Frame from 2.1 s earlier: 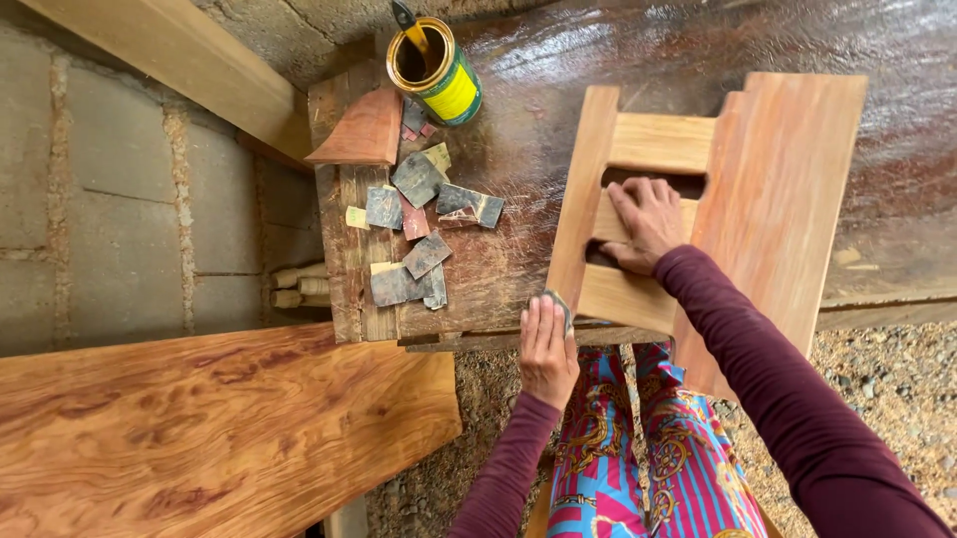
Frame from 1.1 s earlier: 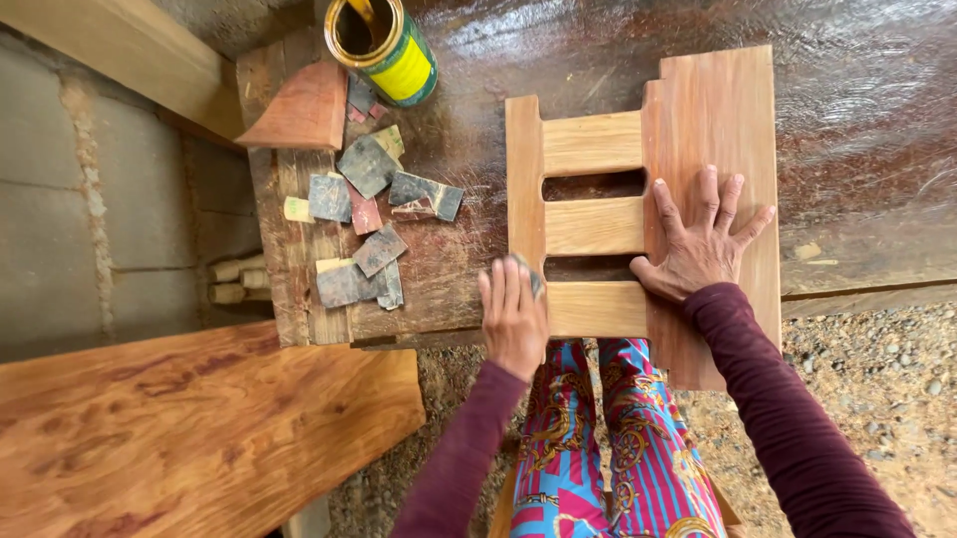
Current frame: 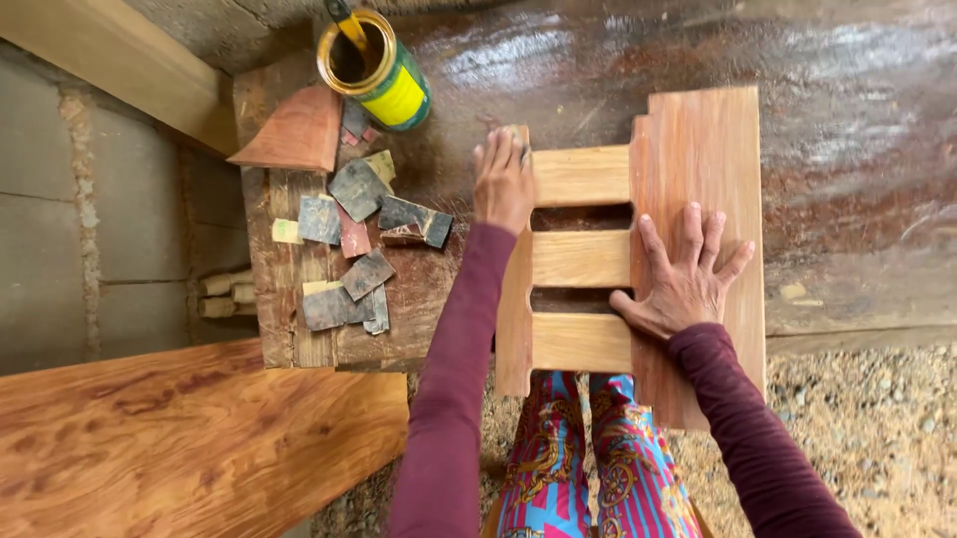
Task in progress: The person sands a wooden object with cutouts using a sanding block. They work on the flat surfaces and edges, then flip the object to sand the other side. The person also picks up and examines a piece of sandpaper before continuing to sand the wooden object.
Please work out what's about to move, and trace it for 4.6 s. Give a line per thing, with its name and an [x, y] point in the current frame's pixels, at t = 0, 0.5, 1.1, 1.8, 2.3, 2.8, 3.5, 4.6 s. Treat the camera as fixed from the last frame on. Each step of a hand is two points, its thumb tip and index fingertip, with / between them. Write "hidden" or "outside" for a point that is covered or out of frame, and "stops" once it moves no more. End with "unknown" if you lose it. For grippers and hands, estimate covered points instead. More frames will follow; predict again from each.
slatted wooden chair back: [634, 254] [634, 254] [634, 254] [634, 254] [634, 254] [634, 254] [634, 254] [654, 223]
worn folded gray sandpaper strip: [513, 149] [523, 144] [516, 128] [513, 249] [514, 200] [504, 269] [508, 346] [390, 305]
left hand: [527, 161]/[517, 140] [543, 153]/[534, 130] [535, 151]/[524, 129] [525, 254]/[517, 230] [529, 207]/[523, 182] [520, 292]/[511, 264] [533, 352]/[519, 325] [397, 302]/[406, 298]
right hand: [612, 297]/[644, 216] [607, 293]/[644, 211] [597, 295]/[641, 213] [593, 296]/[643, 215] [593, 278]/[641, 207] [592, 279]/[637, 209] [593, 273]/[639, 211] [568, 348]/[568, 284]

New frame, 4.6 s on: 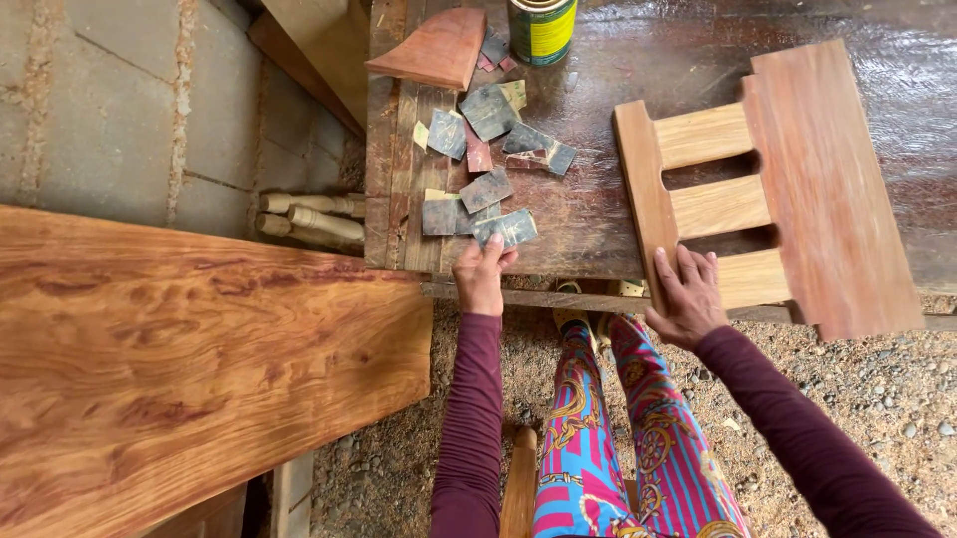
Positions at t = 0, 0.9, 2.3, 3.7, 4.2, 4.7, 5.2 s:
slatted wooden chair back: [769, 197] [806, 179] [844, 221] stops
worn folded gray sandpaper strip: [505, 230] [523, 198] stops
dark gray sandpaper square with yellow backing: [489, 111] [485, 110] [676, 298] [711, 528] outside outside outside
left hand: [495, 237]/[502, 236] [480, 125]/[449, 94] [623, 293]/[630, 288] [645, 454]/[641, 441] [643, 462]/[635, 447] [651, 484]/[643, 467] [652, 490]/[646, 474]
right hand: [645, 310]/[661, 248] [707, 320]/[727, 259] [672, 303]/[667, 282] [695, 489]/[703, 453] [683, 496]/[682, 469] [672, 524]/[657, 503] [683, 504]/[725, 452]

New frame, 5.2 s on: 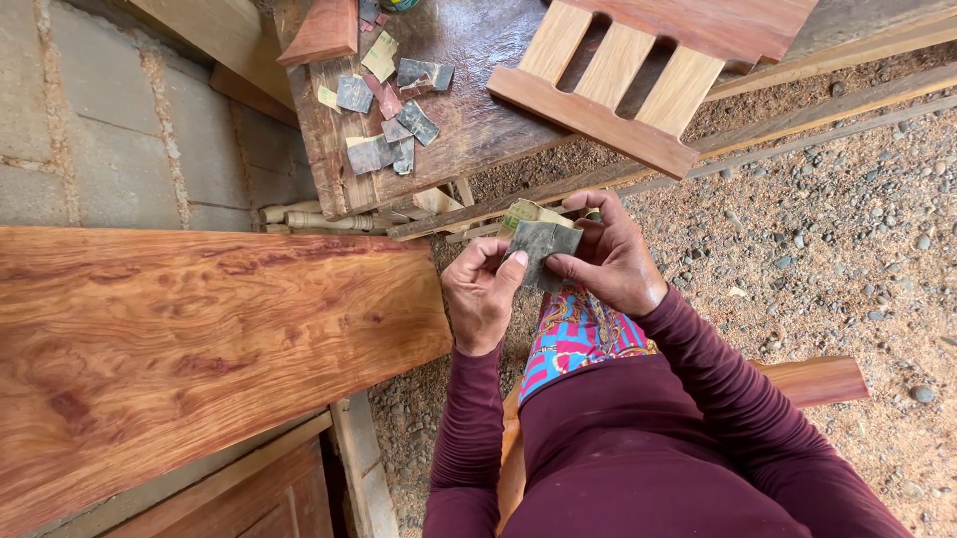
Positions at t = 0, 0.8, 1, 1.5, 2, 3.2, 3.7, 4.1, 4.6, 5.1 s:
dark gray sandpaper square with yellow backing: [543, 247] [537, 255] [537, 255] [538, 256] [561, 257] [551, 230] [547, 245] [504, 165] [527, 91] [539, 60]
left hand: [518, 254]/[517, 249] [515, 244]/[496, 227] [515, 244]/[510, 235] [504, 243]/[507, 254] [532, 246]/[541, 263] [564, 242]/[563, 229] [570, 245]/[556, 229] [512, 163]/[508, 158] [533, 88]/[524, 88] [543, 60]/[538, 61]
right hand: [553, 263]/[567, 211] [565, 248]/[558, 211] [566, 246]/[561, 209] [562, 256]/[552, 254] [594, 220]/[579, 244] [577, 238]/[566, 236] [571, 241]/[566, 235] [621, 156]/[631, 146] [601, 105]/[623, 66] [605, 106]/[626, 67]

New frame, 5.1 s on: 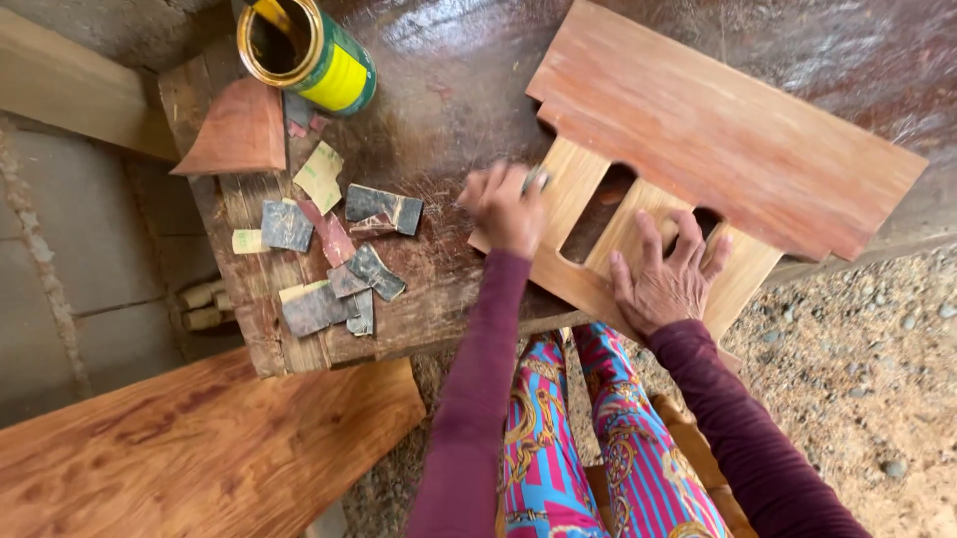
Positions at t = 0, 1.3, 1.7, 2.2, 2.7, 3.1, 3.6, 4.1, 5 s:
dark gray sandpaper square with yellow backing: [531, 181] [544, 183] [559, 164] [589, 127] [596, 132] [573, 171] [577, 179] [565, 194] [580, 165]
left hand: [535, 180]/[529, 183] [530, 177]/[534, 171] [587, 176]/[555, 145] [600, 144]/[583, 122] [603, 152]/[588, 131] [578, 204]/[571, 170] [584, 199]/[573, 173] [571, 219]/[562, 189] [590, 185]/[587, 157]
right hand: [615, 259]/[645, 214] [628, 250]/[653, 212] [643, 240]/[673, 204] [644, 234]/[676, 195] [637, 242]/[670, 204] [625, 256]/[652, 219] [632, 261]/[657, 221] [633, 264]/[659, 226] [650, 222]/[698, 193]

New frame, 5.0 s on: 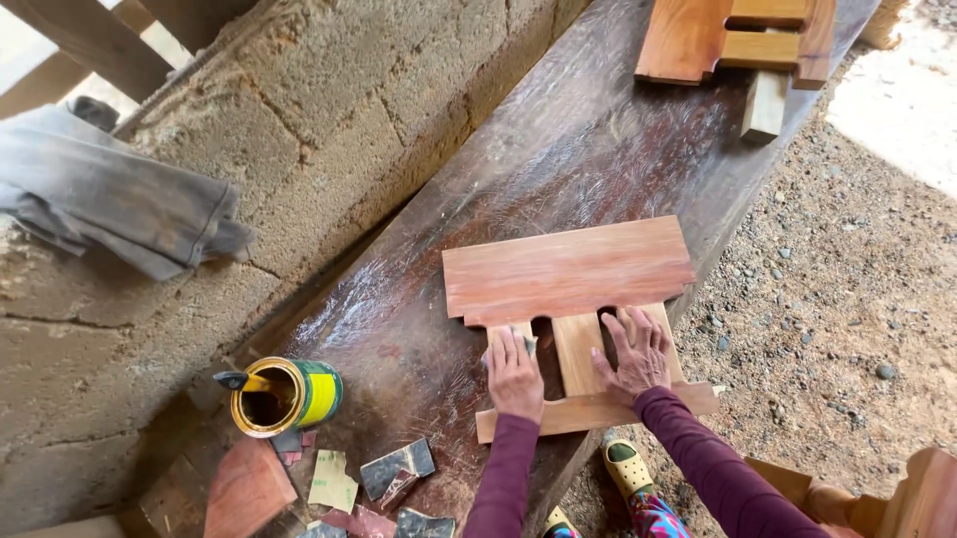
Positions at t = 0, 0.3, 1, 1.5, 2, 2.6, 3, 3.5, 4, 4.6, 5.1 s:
dark gray sandpaper square with yellow backing: [516, 344] [516, 393] [528, 373] [527, 402] [522, 394] [527, 351] [531, 425] [501, 390] [498, 363] [500, 417] [499, 414]
left hand: [533, 352]/[517, 336] [535, 399]/[522, 371] [545, 391]/[536, 364] [544, 408]/[535, 384] [533, 398]/[524, 376] [539, 360]/[527, 343] [547, 425]/[536, 405] [524, 392]/[515, 376] [517, 376]/[503, 359] [526, 411]/[514, 390] [521, 412]/[507, 391]
right hand: [592, 351]/[605, 313] [593, 342]/[615, 303] [599, 354]/[616, 329] [598, 357]/[615, 331] [598, 360]/[617, 338] [605, 353]/[623, 333] [605, 356]/[624, 339] stops

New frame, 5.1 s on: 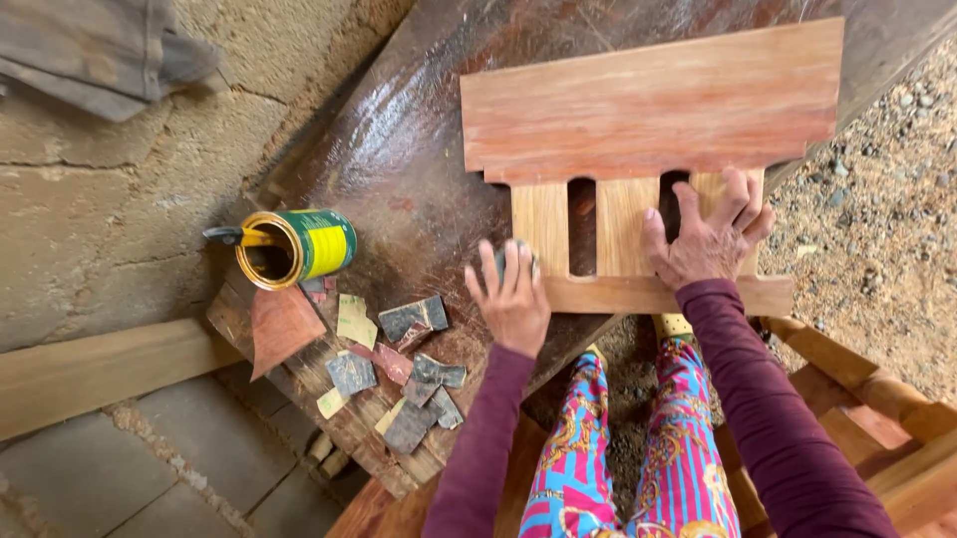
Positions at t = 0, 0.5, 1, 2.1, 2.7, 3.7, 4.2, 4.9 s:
dark gray sandpaper square with yellow backing: [511, 260] [512, 231] [517, 231] [526, 232] [523, 268] [553, 274] [559, 237] [555, 236]
left hand: [535, 260]/[524, 237] [535, 246]/[524, 220] [542, 246]/[532, 223] [552, 252]/[541, 232] [546, 267]/[534, 243] [571, 283]/[572, 255] [573, 256]/[577, 232] [566, 261]/[569, 226]
right hand: [650, 215]/[679, 195] [654, 217]/[681, 200] [658, 219]/[687, 199] [661, 225]/[687, 203] [659, 222]/[688, 202] [662, 222]/[691, 202] [658, 222]/[688, 203] [674, 220]/[689, 189]

